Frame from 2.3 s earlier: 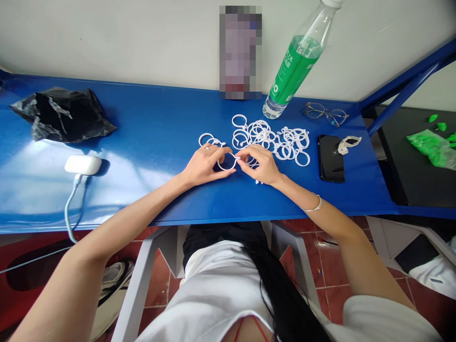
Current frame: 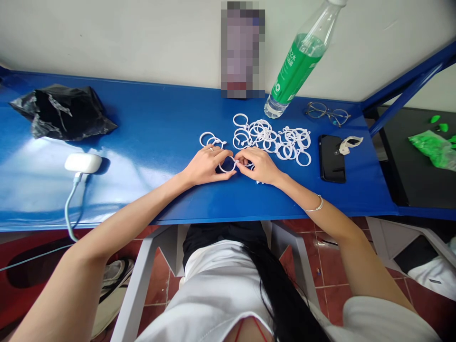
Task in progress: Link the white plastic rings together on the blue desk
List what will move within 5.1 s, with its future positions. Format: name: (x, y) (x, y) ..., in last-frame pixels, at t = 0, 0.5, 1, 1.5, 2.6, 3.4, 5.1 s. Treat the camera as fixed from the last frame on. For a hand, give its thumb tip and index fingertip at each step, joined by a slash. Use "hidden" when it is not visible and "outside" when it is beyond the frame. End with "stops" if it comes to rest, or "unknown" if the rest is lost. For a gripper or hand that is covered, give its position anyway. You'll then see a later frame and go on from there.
white plastic ring: (227, 163) (227, 164) (227, 164) (228, 165) (221, 152) stops
left hand: (235, 171)/(231, 159) (235, 171)/(231, 160) (236, 171)/(231, 159) (236, 171)/(232, 161) (230, 157)/(225, 147) (229, 156)/(228, 144) unknown
right hand: (237, 163)/(236, 164) (237, 162)/(237, 164) (237, 162)/(236, 164) (236, 163)/(237, 165) (244, 159)/(239, 158) (244, 158)/(238, 158) (247, 161)/(244, 154)

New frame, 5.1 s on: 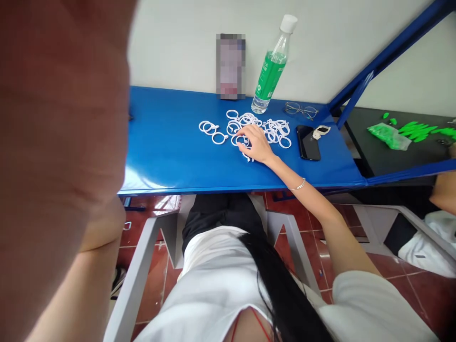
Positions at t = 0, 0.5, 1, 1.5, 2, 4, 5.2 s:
white plastic ring: (247, 150) (247, 150) (247, 150) (225, 157) (235, 153) (234, 140) (226, 143)
right hand: (239, 143)/(236, 138) (251, 154)/(250, 147) (251, 159)/(247, 158) (228, 171)/(228, 168) (237, 161)/(230, 155) (237, 151)/(235, 141) (230, 153)/(230, 154)

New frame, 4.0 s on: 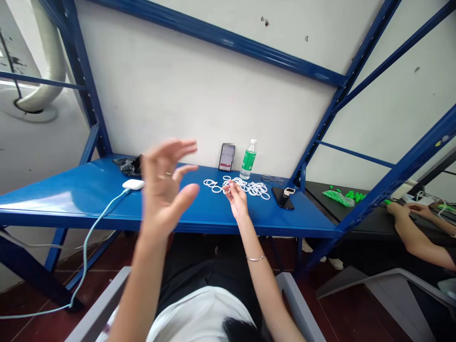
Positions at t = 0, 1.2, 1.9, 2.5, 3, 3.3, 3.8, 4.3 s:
white plastic ring: (228, 189) (221, 192) (220, 197) (218, 199) (213, 208) (217, 205) (218, 206) (213, 203)
right hand: (231, 187)/(229, 185) (225, 191)/(225, 195) (224, 193)/(223, 197) (221, 197)/(222, 202) (220, 203)/(219, 205) (221, 200)/(223, 204) (222, 200)/(222, 202) (203, 307)/(195, 299)

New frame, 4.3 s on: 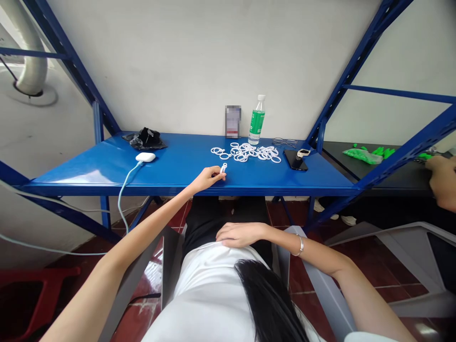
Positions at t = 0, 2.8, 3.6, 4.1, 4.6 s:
white plastic ring: (223, 169) (223, 172) (224, 169) (228, 145) (227, 148)
left hand: (227, 173)/(225, 181) (227, 173)/(225, 182) (227, 172)/(225, 181) (232, 141)/(231, 149) (225, 142)/(226, 150)

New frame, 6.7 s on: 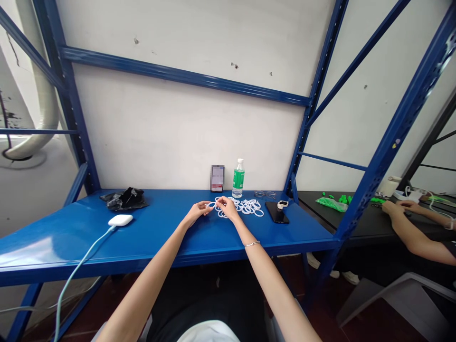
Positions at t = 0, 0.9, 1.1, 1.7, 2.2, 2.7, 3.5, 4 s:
white plastic ring: (212, 204) (211, 205) (211, 204) (211, 204) (211, 204) (201, 202) (199, 206) hidden
left hand: (213, 208)/(213, 203) (214, 208)/(213, 204) (214, 208)/(213, 203) (215, 207)/(214, 205) (216, 208)/(213, 206) (207, 204)/(201, 200) (202, 206)/(196, 202) (201, 210)/(206, 205)

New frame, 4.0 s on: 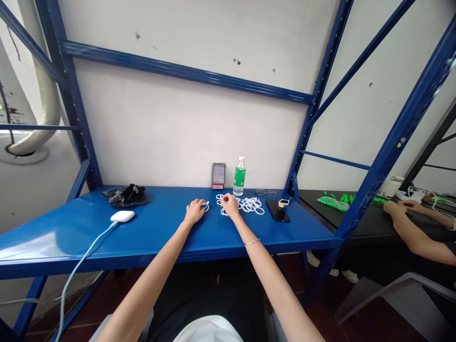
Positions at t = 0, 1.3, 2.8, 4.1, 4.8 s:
left hand: (202, 207)/(207, 203) (210, 203)/(209, 205) stops
right hand: (222, 200)/(222, 201) (213, 202)/(212, 202) stops

